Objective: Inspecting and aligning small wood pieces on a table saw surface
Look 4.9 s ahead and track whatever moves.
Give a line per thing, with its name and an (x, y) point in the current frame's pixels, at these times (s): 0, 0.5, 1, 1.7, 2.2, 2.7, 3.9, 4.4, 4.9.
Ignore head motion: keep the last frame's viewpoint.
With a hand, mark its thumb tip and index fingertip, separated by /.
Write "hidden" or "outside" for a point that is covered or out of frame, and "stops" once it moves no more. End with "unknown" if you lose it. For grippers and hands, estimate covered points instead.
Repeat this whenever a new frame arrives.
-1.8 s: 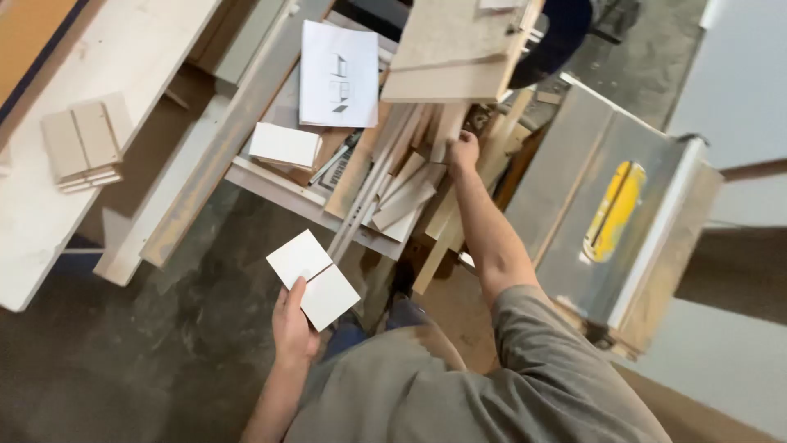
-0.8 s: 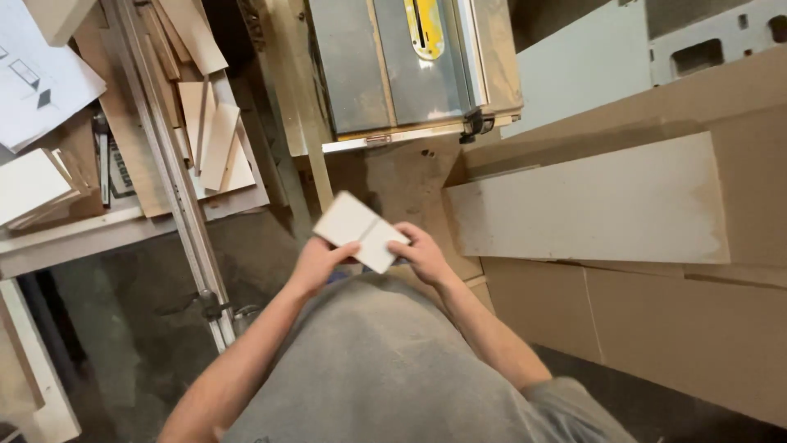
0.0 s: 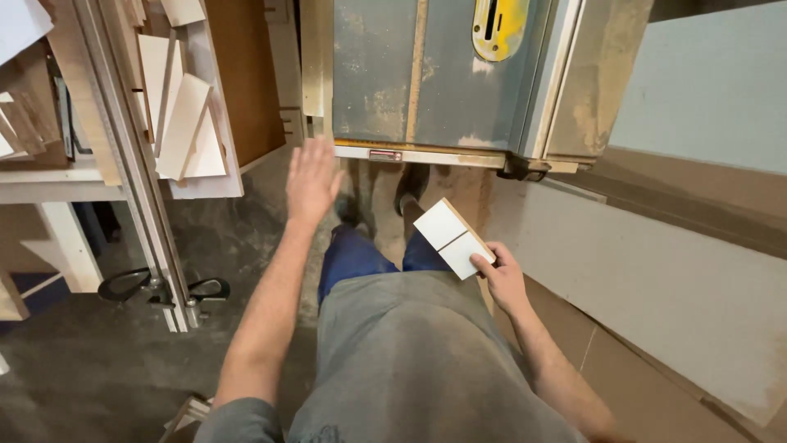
small white grooved wood block: (454, 239) (419, 246) (412, 248) (452, 172) (470, 117) (466, 114) outside outside outside
left hand: (346, 169)/(335, 143) (388, 244)/(388, 218) (374, 256)/(372, 231) (408, 175)/(410, 167) (440, 135)/(437, 123) (438, 139)/(435, 108) (439, 27)/outside outside outside
right hand: (472, 255)/(476, 250) (445, 249)/(449, 240) (461, 243)/(463, 231) (488, 192)/(498, 180) (501, 133)/(505, 136) (503, 116)/(505, 99) (512, 22)/outside outside outside

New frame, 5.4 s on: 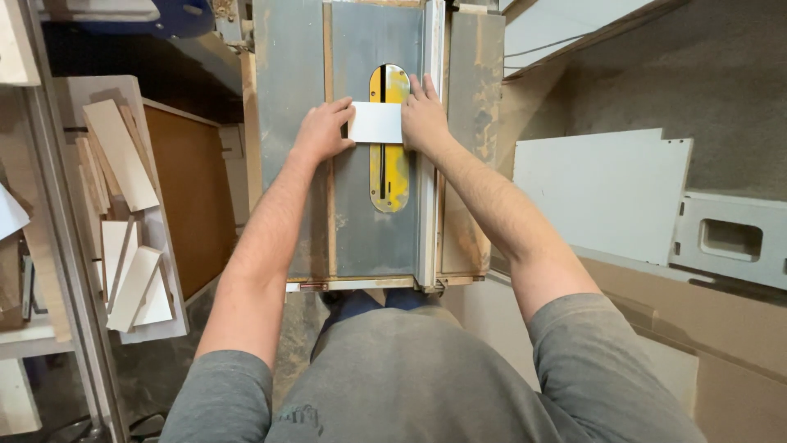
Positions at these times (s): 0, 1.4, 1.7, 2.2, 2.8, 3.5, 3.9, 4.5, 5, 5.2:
small white grooved wood block: (378, 123) (439, 221) (407, 283) (373, 262) (385, 228) (382, 200) (382, 180) (380, 150) (381, 121) (380, 104)
left hand: (352, 145)/(353, 108) (386, 297)/(382, 285) (408, 349)/(403, 349) (348, 262)/(338, 248) (362, 231)/(360, 216) (355, 207)/(356, 190) (332, 211)/(329, 194) (323, 218)/(317, 200) stops
right hand: (404, 140)/(404, 106) (476, 268)/(421, 232) (442, 312)/(395, 285) (393, 292)/(400, 252) (412, 230)/(412, 214) (408, 219)/(410, 187) (407, 197)/(412, 171) (404, 172)/(407, 133) (403, 143)/(410, 109) (405, 127)/(411, 92)

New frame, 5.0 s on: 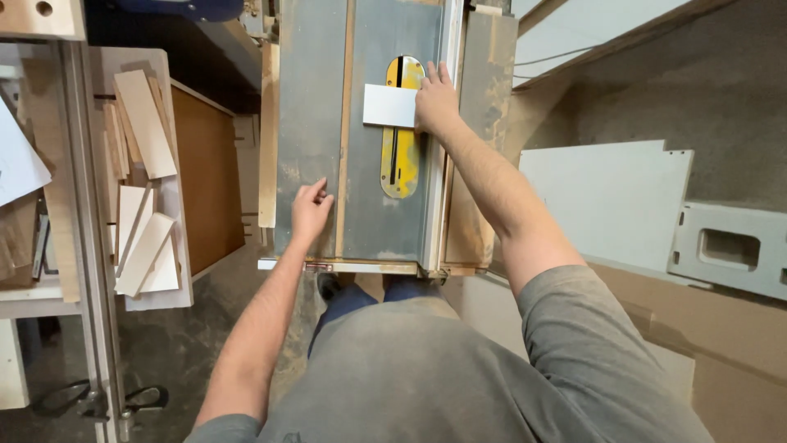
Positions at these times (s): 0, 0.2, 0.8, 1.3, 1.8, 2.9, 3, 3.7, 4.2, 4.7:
small white grooved wood block: (392, 106) (392, 90) (437, 53) (389, 271) (297, 290) (218, 332) (187, 343) (101, 385) (87, 368) (114, 319)
long pale wood strip: (145, 124) (145, 124) (145, 124) (145, 124) (145, 124) (145, 124) (145, 124) (153, 138) (165, 168) outside
left hand: (330, 197)/(325, 179) (330, 197)/(324, 178) (329, 209)/(325, 197) (362, 330)/(360, 301) (284, 316)/(280, 300) (180, 365)/(184, 344) (149, 377)/(156, 358) (31, 436)/(52, 389) (17, 422)/(28, 375) (0, 404)/(41, 354)
right hand: (413, 127)/(421, 96) (415, 112)/(423, 79) (463, 89)/(457, 82) (427, 337)/(376, 319) (452, 311)/(449, 307) (298, 309)/(309, 311) (224, 291)/(240, 289) (171, 168)/(204, 169) (211, 146)/(225, 151) (53, 362)/(71, 334)

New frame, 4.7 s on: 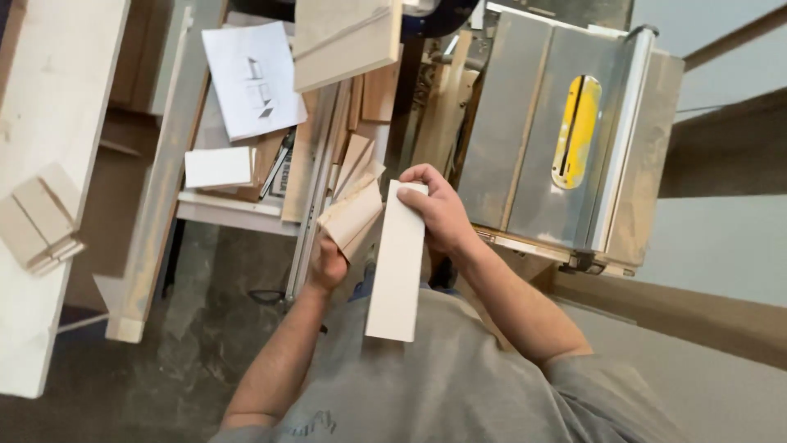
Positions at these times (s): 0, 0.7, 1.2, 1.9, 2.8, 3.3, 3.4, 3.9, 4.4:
small white grooved wood block: (350, 219) (344, 217) (292, 289) (402, 234) (463, 185) stops
long pale wood strip: (397, 261) (408, 260) (403, 87) (392, 103) stops
left hand: (313, 238)/(344, 209) (323, 230)/(343, 202) (260, 298)/(292, 265) (414, 234)/(396, 218) (475, 215)/(448, 198) (461, 226)/(441, 215) (459, 227)/(447, 209) (455, 226)/(443, 219) (457, 226)/(443, 219)
right hand: (397, 195)/(403, 183) (398, 196)/(400, 184) (407, 121)/(420, 116) (456, 297)/(461, 300) (627, 221)/(623, 216) (648, 246)/(643, 247) (618, 267)/(609, 268) (578, 275)/(563, 277) (574, 275)/(562, 274)

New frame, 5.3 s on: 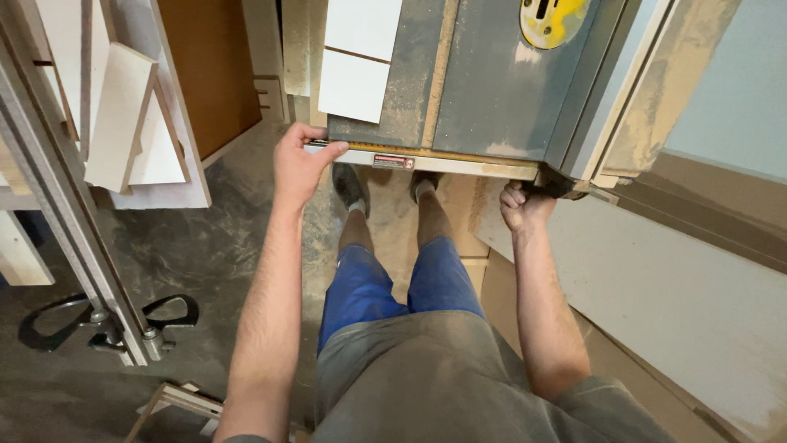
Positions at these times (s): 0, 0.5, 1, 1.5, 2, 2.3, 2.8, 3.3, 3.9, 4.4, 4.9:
small white grooved wood block: (359, 55) (359, 55) (359, 55) (346, 49) (472, 216) (479, 168) (486, 98) (489, 49) outside outside outside
left hand: (346, 147)/(324, 135) (345, 146)/(324, 131) (350, 143)/(326, 127) (396, 56)/outside (472, 270)/(447, 204) (476, 232)/(447, 133) (456, 133)/(455, 93) (456, 81)/(458, 22) (467, 23)/outside outside outside
right hand: (551, 175)/(526, 178) (684, 99)/(683, 87) (676, 58)/(670, 64) (582, 220)/(573, 222) (507, 264)/(519, 198) (514, 222)/(513, 160) (530, 141)/(541, 98) (538, 83)/(556, 31) outside outside outside

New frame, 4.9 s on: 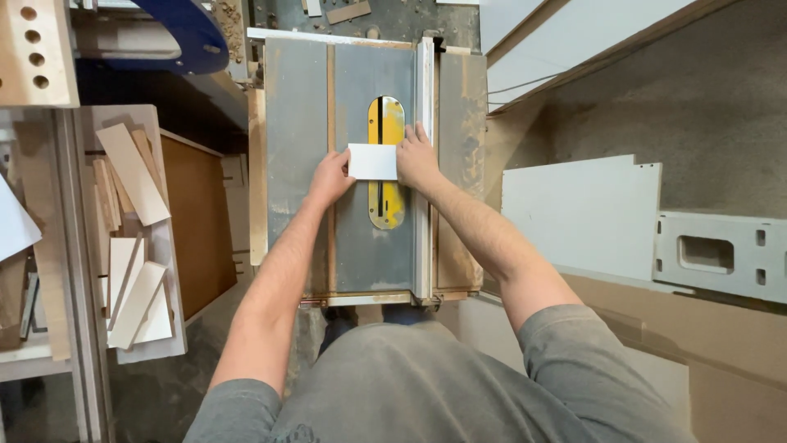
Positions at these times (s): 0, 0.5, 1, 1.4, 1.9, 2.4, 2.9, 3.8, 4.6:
small white grooved wood block: (374, 161) (374, 136) (377, 93) (377, 243) (370, 247) (373, 247) (373, 221) (372, 169) (373, 109)
left hand: (355, 178)/(350, 151) (340, 176)/(338, 152) (296, 239)/(281, 219) (401, 300)/(374, 253) (354, 259)/(343, 245) (358, 257)/(351, 243) (348, 238)/(347, 225) (334, 201)/(329, 185) (288, 272)/(272, 256)
right hand: (400, 168)/(400, 148) (401, 152)/(401, 120) (403, 112)/(403, 75) (369, 290)/(389, 263) (399, 282)/(401, 250) (398, 257)/(400, 241) (401, 226)/(402, 211) (401, 173)/(400, 158) (401, 107)/(402, 95)

